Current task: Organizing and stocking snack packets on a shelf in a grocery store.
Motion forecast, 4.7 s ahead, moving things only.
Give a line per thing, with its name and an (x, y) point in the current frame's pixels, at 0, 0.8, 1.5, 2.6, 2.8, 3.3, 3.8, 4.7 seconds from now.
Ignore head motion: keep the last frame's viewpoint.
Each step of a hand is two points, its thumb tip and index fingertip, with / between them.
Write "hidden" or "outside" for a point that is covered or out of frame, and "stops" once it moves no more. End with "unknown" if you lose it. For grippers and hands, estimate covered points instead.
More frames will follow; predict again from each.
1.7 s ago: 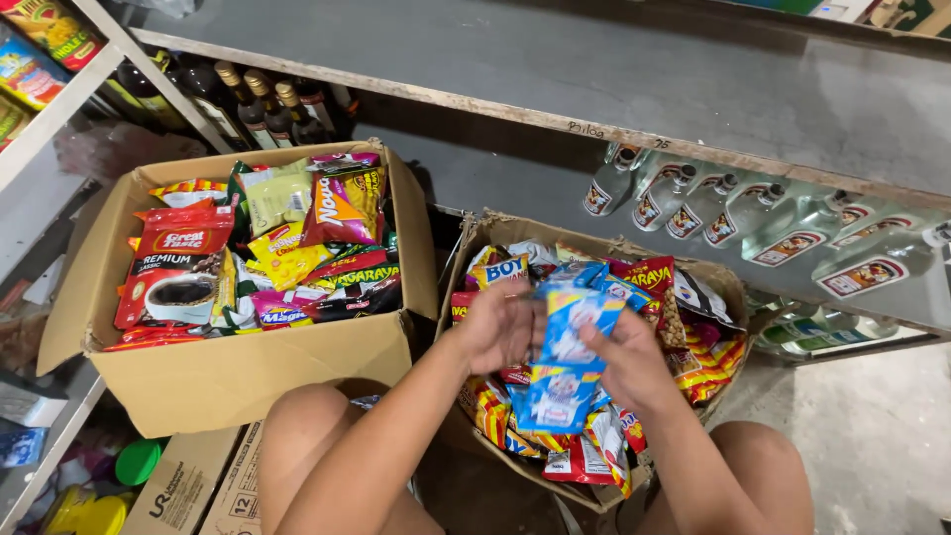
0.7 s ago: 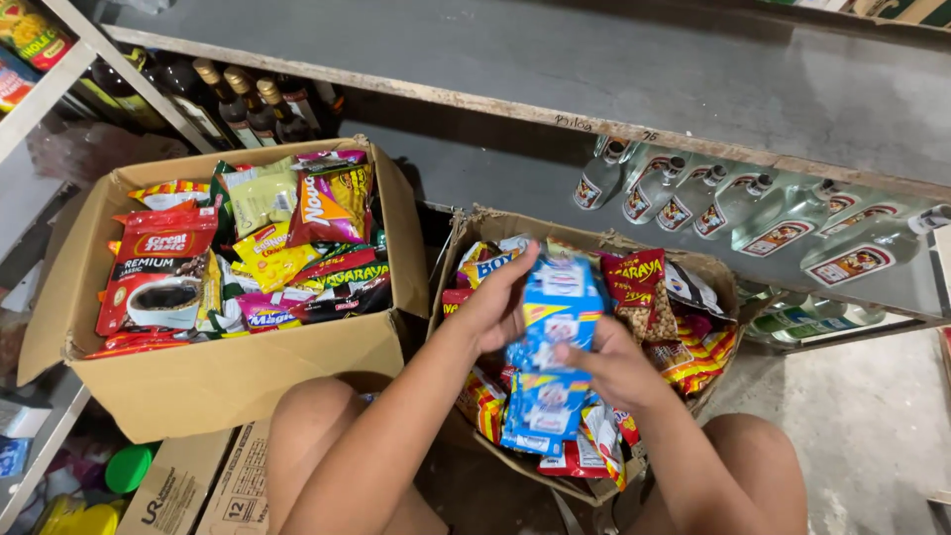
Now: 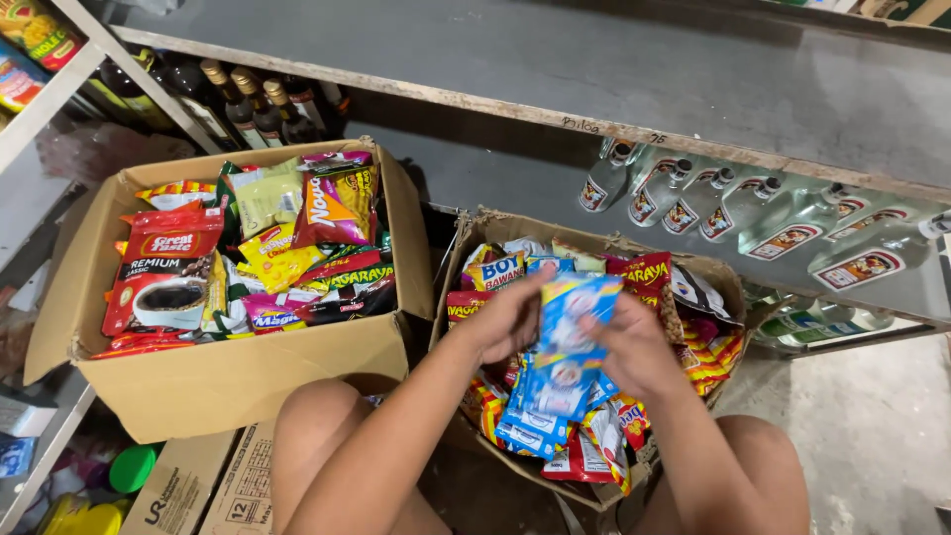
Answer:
bundle of blue milk powder sachets: (572, 342) (583, 330) (558, 303) (542, 309) (578, 332) (549, 311) (594, 332) (565, 342)
left hand: (555, 276)/(583, 291) (567, 294)/(594, 306) (542, 255)/(558, 257) (521, 244)/(532, 243) (553, 313)/(555, 310) (544, 270)/(551, 264) (572, 381)/(578, 357) (550, 274)/(549, 287)
right hand: (591, 316)/(585, 293) (597, 306)/(600, 274) (576, 313)/(559, 311) (552, 345)/(539, 339) (592, 312)/(582, 306) (582, 373)/(551, 341) (615, 299)/(603, 292) (562, 355)/(552, 347)

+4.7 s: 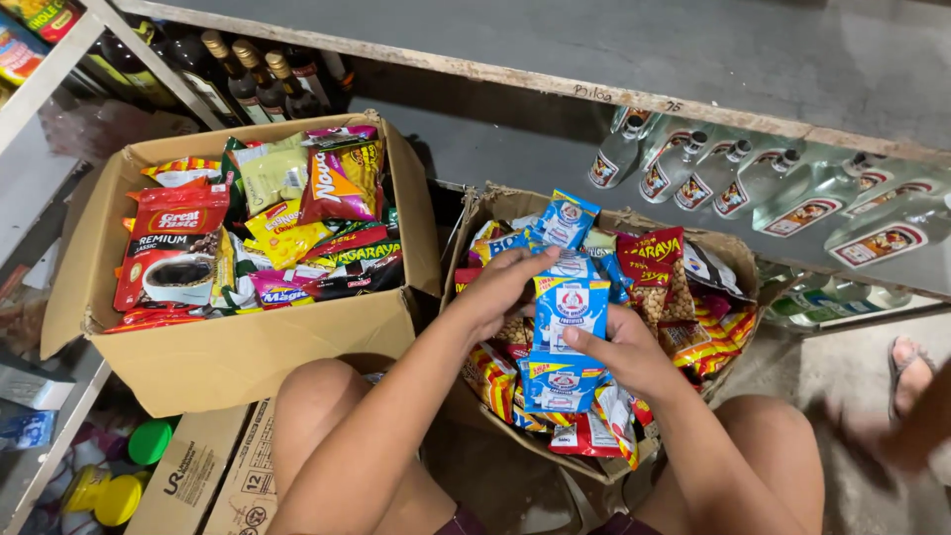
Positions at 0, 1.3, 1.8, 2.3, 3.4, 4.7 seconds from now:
bundle of blue milk powder sachets: (571, 320) (602, 291) (579, 309) (574, 296) (608, 297) (620, 296)
left hand: (556, 251)/(555, 265) (554, 259)/(544, 248) (584, 277)/(590, 266) (572, 268)/(576, 255) (544, 383)/(552, 344) (575, 300)/(560, 259)
right hand: (567, 333)/(557, 325) (628, 307)/(635, 255) (616, 290)/(602, 276) (579, 325)/(571, 302) (644, 286)/(625, 258) (667, 270)/(657, 250)

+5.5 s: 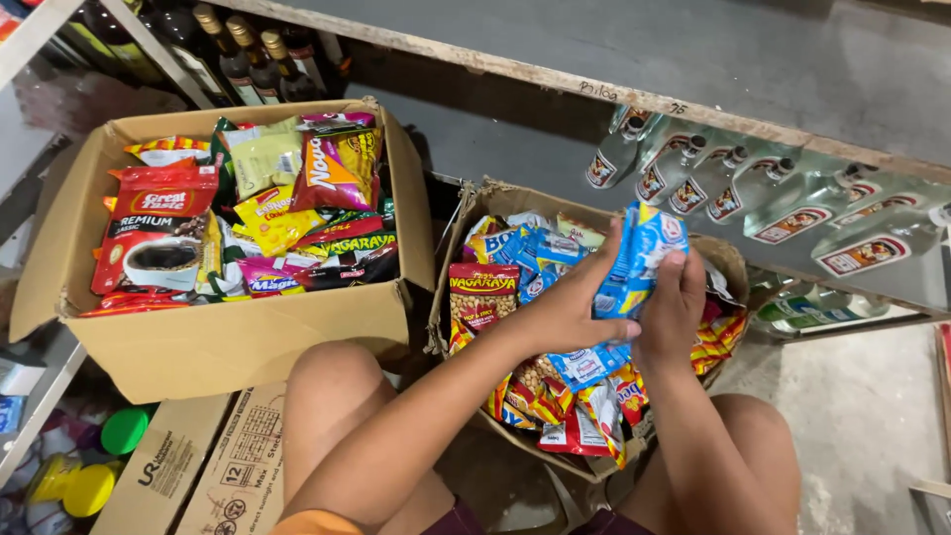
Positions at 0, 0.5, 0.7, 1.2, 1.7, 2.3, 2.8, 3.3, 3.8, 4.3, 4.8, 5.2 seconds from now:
bundle of blue milk powder sachets: (636, 270) (625, 259) (638, 265) (614, 295) (618, 297) (680, 304) (648, 288) (669, 292) (628, 307) (632, 289) (642, 297) (608, 296)
left hand: (637, 330)/(620, 225) (611, 317)/(599, 206) (569, 263)/(572, 223) (582, 297)/(580, 269) (585, 341)/(603, 264) (588, 284)/(582, 219) (610, 278)/(626, 258) (551, 251)/(528, 262) (562, 256)/(539, 241) (587, 268)/(613, 293) (617, 359)/(619, 293) (569, 350)/(583, 289)
right hand: (677, 256)/(661, 239) (643, 249)/(629, 226) (661, 250)/(649, 234) (643, 277)/(633, 256) (649, 281)/(644, 261) (709, 302)/(680, 277) (684, 270)/(668, 247) (711, 279)/(666, 261) (684, 298)/(652, 272) (666, 280)/(641, 259) (698, 274)/(645, 258) (623, 285)/(621, 259)

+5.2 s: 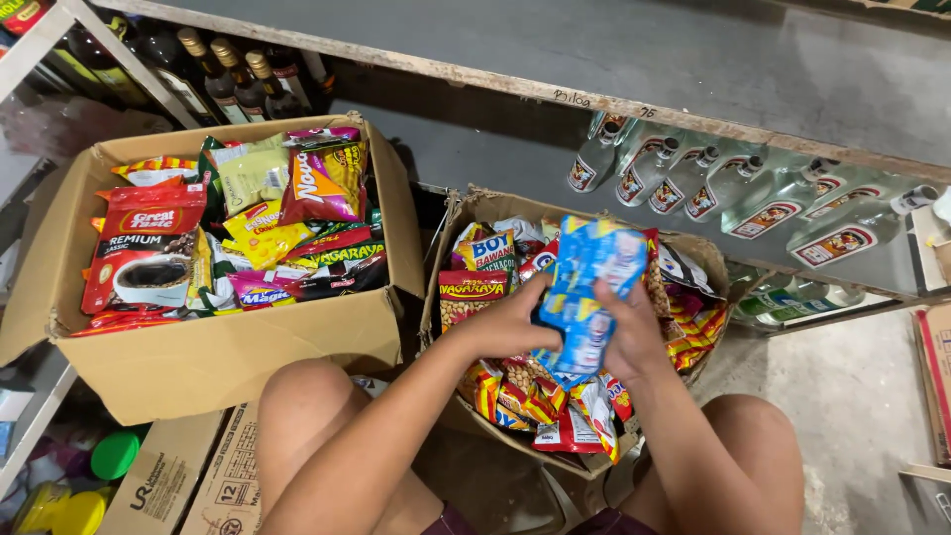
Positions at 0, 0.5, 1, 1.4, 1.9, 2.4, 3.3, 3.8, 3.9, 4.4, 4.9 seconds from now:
bundle of blue milk powder sachets: (591, 294) (576, 294) (571, 305) (577, 310) (570, 299) (569, 298) outside outside outside outside outside
left hand: (556, 349)/(568, 288) (562, 354)/(552, 282) (567, 302)/(550, 244) (587, 299)/(559, 247) (573, 274)/(556, 239) (564, 268)/(558, 241) outside outside outside outside outside
right hand: (605, 282)/(603, 258) (588, 279)/(589, 255) (596, 277)/(599, 261) (613, 277)/(606, 270) (566, 305)/(627, 243) (568, 327)/(604, 246) outside outside outside outside outside

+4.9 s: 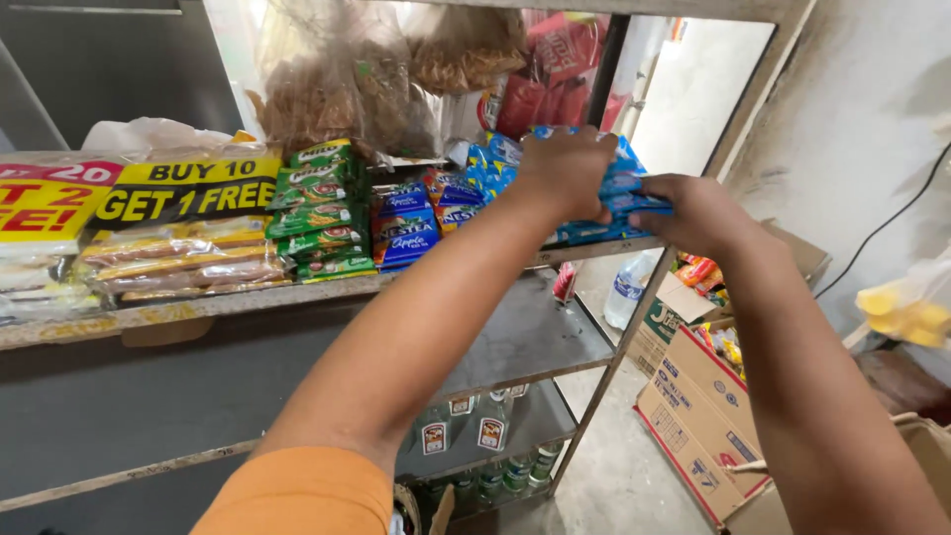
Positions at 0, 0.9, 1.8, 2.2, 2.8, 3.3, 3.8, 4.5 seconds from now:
bundle of blue milk powder sachets: (624, 186) (588, 164) (579, 179) (563, 170) (563, 170) hidden hidden hidden
left hand: (607, 225)/(608, 152) (590, 216)/(601, 175) (536, 248)/(544, 197) (524, 345)/(513, 269) outside outside outside outside
right hand: (638, 231)/(633, 199) (617, 205)/(627, 170) (617, 210)/(622, 175) (594, 272)/(648, 229) outside outside outside outside

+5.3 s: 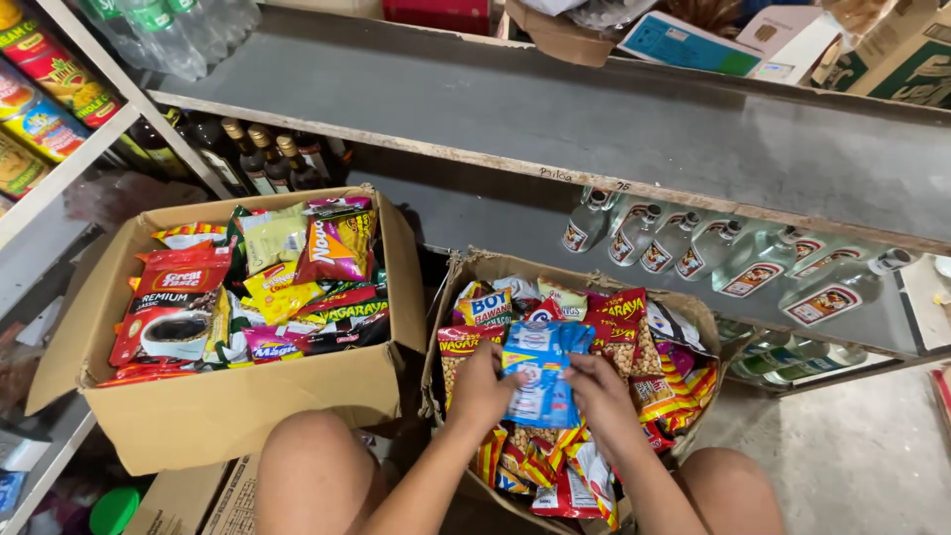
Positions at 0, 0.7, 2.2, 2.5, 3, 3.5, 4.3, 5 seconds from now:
second bundle of blue milk powder sachets: (541, 372) (529, 382) (591, 396) (597, 396) (557, 381) (563, 376) (564, 371) (569, 396)
left hand: (526, 376)/(506, 360) (514, 383)/(504, 375) (594, 443)/(612, 410) (578, 465)/(596, 437) (572, 374)/(577, 363) (563, 363)/(570, 356) (519, 381)/(524, 323) (530, 329)/(497, 294)
right hand: (575, 370)/(571, 358) (560, 345)/(515, 357) (630, 354)/(587, 342) (623, 346)/(607, 332) (590, 388)/(572, 376) (568, 424)/(565, 403) (594, 393)/(586, 364) (587, 420)/(576, 387)

